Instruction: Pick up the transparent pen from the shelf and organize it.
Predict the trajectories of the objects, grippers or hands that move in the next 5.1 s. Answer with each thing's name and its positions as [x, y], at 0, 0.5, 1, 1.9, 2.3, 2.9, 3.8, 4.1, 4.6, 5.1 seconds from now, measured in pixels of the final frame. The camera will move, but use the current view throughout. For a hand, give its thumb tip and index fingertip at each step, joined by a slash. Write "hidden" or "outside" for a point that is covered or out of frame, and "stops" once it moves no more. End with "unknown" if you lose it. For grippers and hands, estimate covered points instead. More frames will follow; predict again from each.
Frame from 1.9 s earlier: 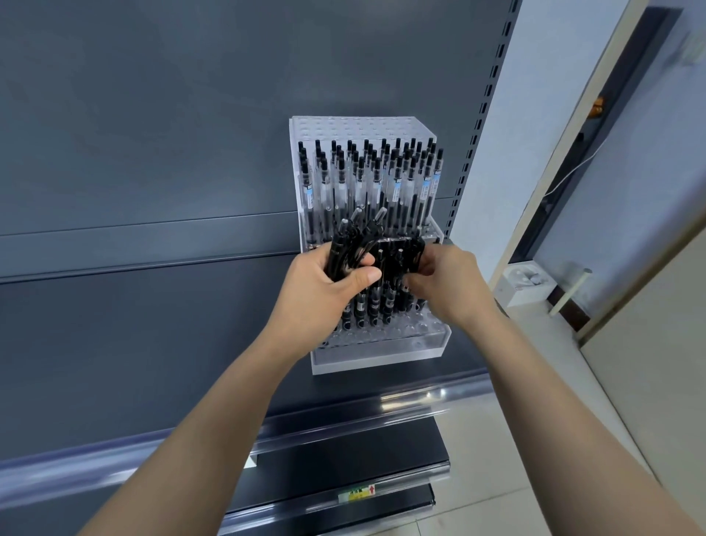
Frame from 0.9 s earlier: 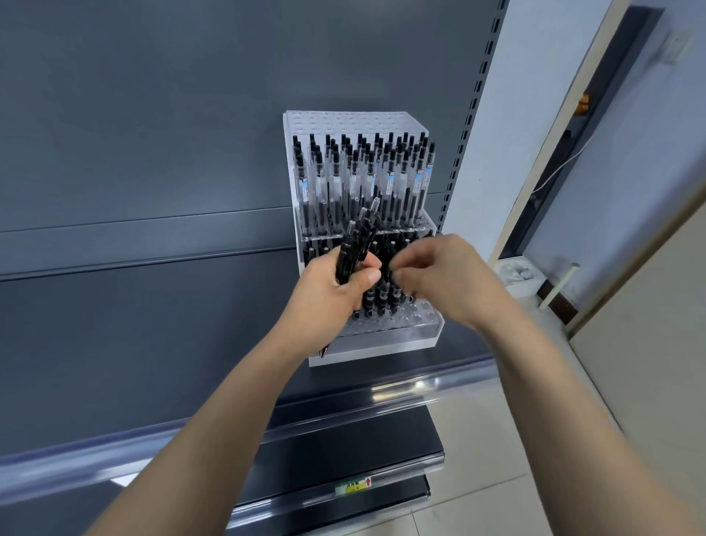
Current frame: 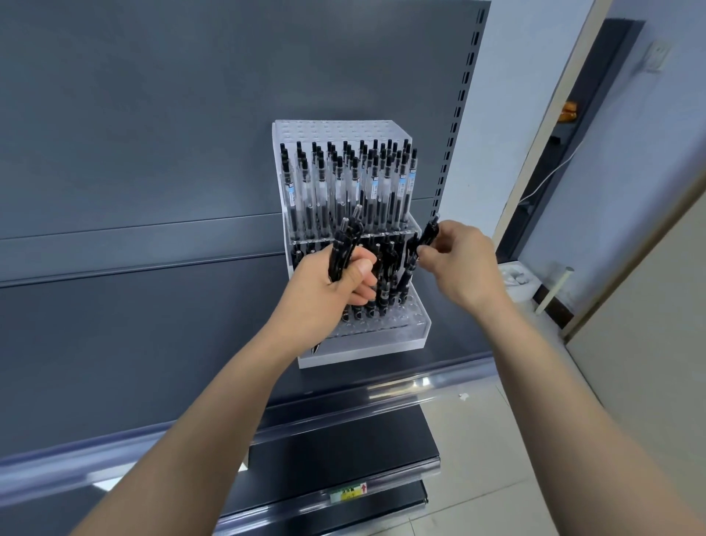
bunch of black pens: [341, 256] [340, 258] [351, 264] [358, 264] [351, 267] [357, 280] hidden hidden hidden hidden
black and clear pen: [414, 260] [401, 274] hidden hidden hidden hidden hidden hidden hidden hidden
black and clear pen: hidden hidden hidden [436, 250] [417, 267] [416, 276] hidden hidden hidden hidden
black and clear pen: hidden hidden hidden hidden hidden hidden [309, 274] [304, 283] [301, 289] [295, 293]
left hand: [361, 260]/[374, 262] [360, 262]/[371, 265] [372, 269]/[383, 276] [385, 261]/[394, 267] [375, 263]/[387, 269] [377, 276]/[385, 284] [244, 293]/[261, 276] [241, 284]/[262, 273] [221, 303]/[246, 295] [212, 295]/[236, 291]
right hand: [421, 245]/[427, 252] [408, 271]/[409, 274] [417, 259]/[407, 264] [440, 232]/[443, 236] [420, 254]/[419, 255] [432, 244]/[427, 248] [310, 239]/[316, 246] [305, 252]/[306, 246] [302, 266]/[313, 257] [297, 273]/[303, 266]

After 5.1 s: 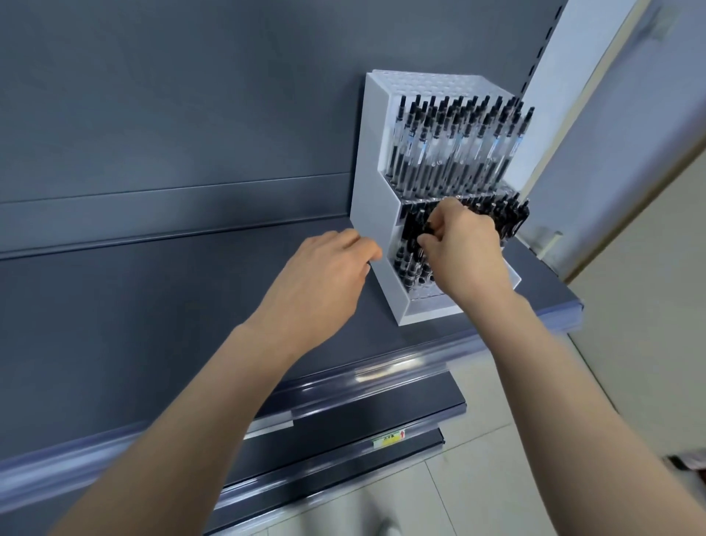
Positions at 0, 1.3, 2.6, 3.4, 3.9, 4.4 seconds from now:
bunch of black pens: hidden outside outside outside outside [19, 342]
pair of black pens: hidden outside outside outside outside [81, 391]
left hand: [364, 253]/[377, 249] outside outside outside outside outside
right hand: [427, 232]/[431, 225] outside outside outside outside [58, 373]/[45, 402]

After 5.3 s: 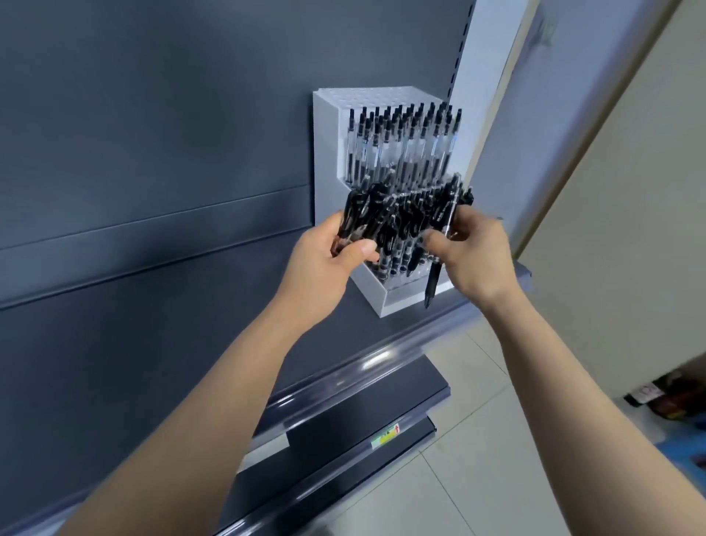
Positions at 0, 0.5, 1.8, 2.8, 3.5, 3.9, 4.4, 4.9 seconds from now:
bunch of black pens: [364, 221] [363, 199] [384, 189] [398, 190] [397, 180] [397, 184] [399, 185] [399, 193]
pair of black pens: [439, 238] [414, 243] [416, 233] hidden hidden hidden hidden hidden
black and clear pen: hidden hidden hidden [437, 178] [430, 218] [427, 225] [424, 228] [428, 234]
left hand: [371, 238]/[382, 225] [379, 213]/[391, 199] [400, 206]/[417, 195] [420, 201]/[431, 194] [416, 197]/[432, 184] [415, 200]/[432, 187] [417, 203]/[432, 192] [417, 210]/[432, 199]
right hand: [425, 227]/[432, 232] [399, 235]/[416, 243] [414, 229]/[422, 231] [436, 161]/[440, 173] [424, 194]/[432, 204] [420, 213]/[447, 215] [419, 212]/[437, 219] [423, 224]/[447, 230]

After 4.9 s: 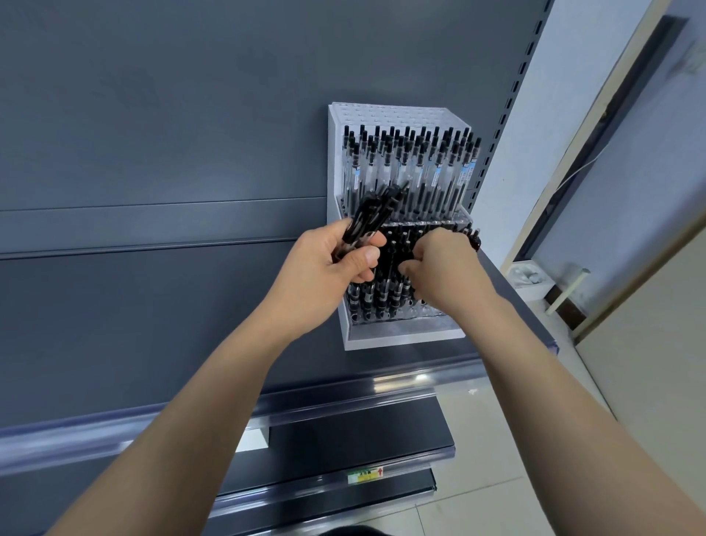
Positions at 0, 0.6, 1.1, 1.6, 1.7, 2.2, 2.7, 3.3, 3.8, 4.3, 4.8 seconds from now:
bunch of black pens: [365, 224] [362, 236] [367, 243] [370, 248] [374, 248] [403, 251] hidden hidden hidden hidden hidden
black and clear pen: hidden [447, 231] [424, 268] [419, 278] hidden hidden hidden hidden hidden hidden hidden
black and clear pen: hidden hidden hidden hidden hidden hidden [459, 256] [439, 273] [447, 276] hidden hidden
left hand: [373, 247]/[387, 239] [378, 251]/[392, 245] [380, 260]/[394, 260] [383, 265]/[398, 266] [387, 266]/[401, 268] [418, 270]/[429, 269] [395, 249]/[419, 240] [392, 259]/[409, 258] [390, 255]/[407, 254] [262, 312]/[285, 292] outside
right hand: [405, 264]/[426, 277] [460, 192]/[461, 214] [426, 245]/[449, 263] [424, 264]/[435, 277] [435, 251]/[436, 261] [421, 225]/[416, 232] [464, 215]/[460, 224] [429, 251]/[447, 256] [458, 239]/[460, 250] [329, 271]/[339, 250] outside

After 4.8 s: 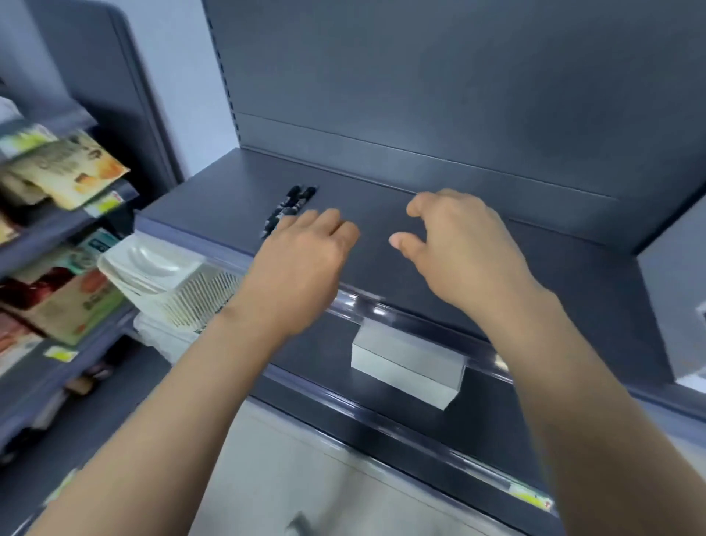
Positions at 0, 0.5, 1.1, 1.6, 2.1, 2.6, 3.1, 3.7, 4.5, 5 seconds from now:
black and clear pen: [298, 204] [298, 204] [292, 206] [306, 211] [360, 197] [580, 290] outside outside outside hidden
black and clear pen: [281, 217] [281, 217] [272, 221] [276, 217] [329, 193] [539, 258] outside outside outside outside
black and clear pen: [281, 208] [281, 208] [280, 204] [279, 206] [332, 191] [535, 251] outside outside outside outside
left hand: [310, 269]/[335, 245] [230, 204]/[237, 206] [278, 217]/[272, 201] [281, 204]/[275, 193] [324, 201]/[313, 202] [529, 265]/[531, 272] outside outside outside outside
right hand: [393, 229]/[412, 210] [298, 188]/[314, 185] [286, 196]/[298, 202] [297, 200]/[304, 201] [353, 185]/[356, 191] [578, 274]/[585, 269] outside outside outside outside

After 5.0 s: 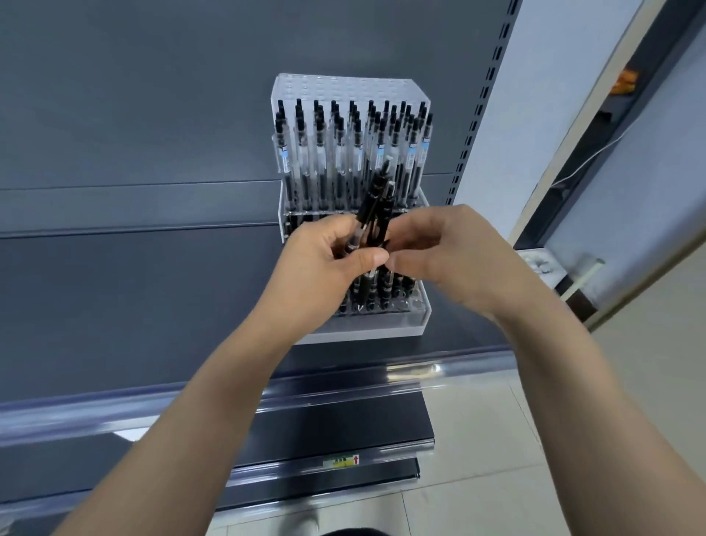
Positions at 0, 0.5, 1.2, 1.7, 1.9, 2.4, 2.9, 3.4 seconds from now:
black and clear pen: [377, 230] [429, 233] [408, 266] hidden hidden hidden hidden hidden
black and clear pen: [362, 221] [366, 211] [367, 224] [409, 235] [441, 221] [431, 250] [422, 268] [422, 268]
left hand: [385, 251]/[388, 241] [390, 237]/[399, 228] [384, 249]/[395, 243] [417, 258]/[423, 257] [426, 261]/[431, 243] [381, 239]/[403, 230] [382, 244]/[403, 238] [384, 243]/[403, 237]
right hand: [388, 256]/[378, 249] [424, 215]/[430, 226] [407, 255]/[416, 268] [412, 217]/[408, 214] [449, 188]/[447, 208] [433, 216]/[444, 237] [435, 252]/[435, 261] [436, 256]/[442, 269]

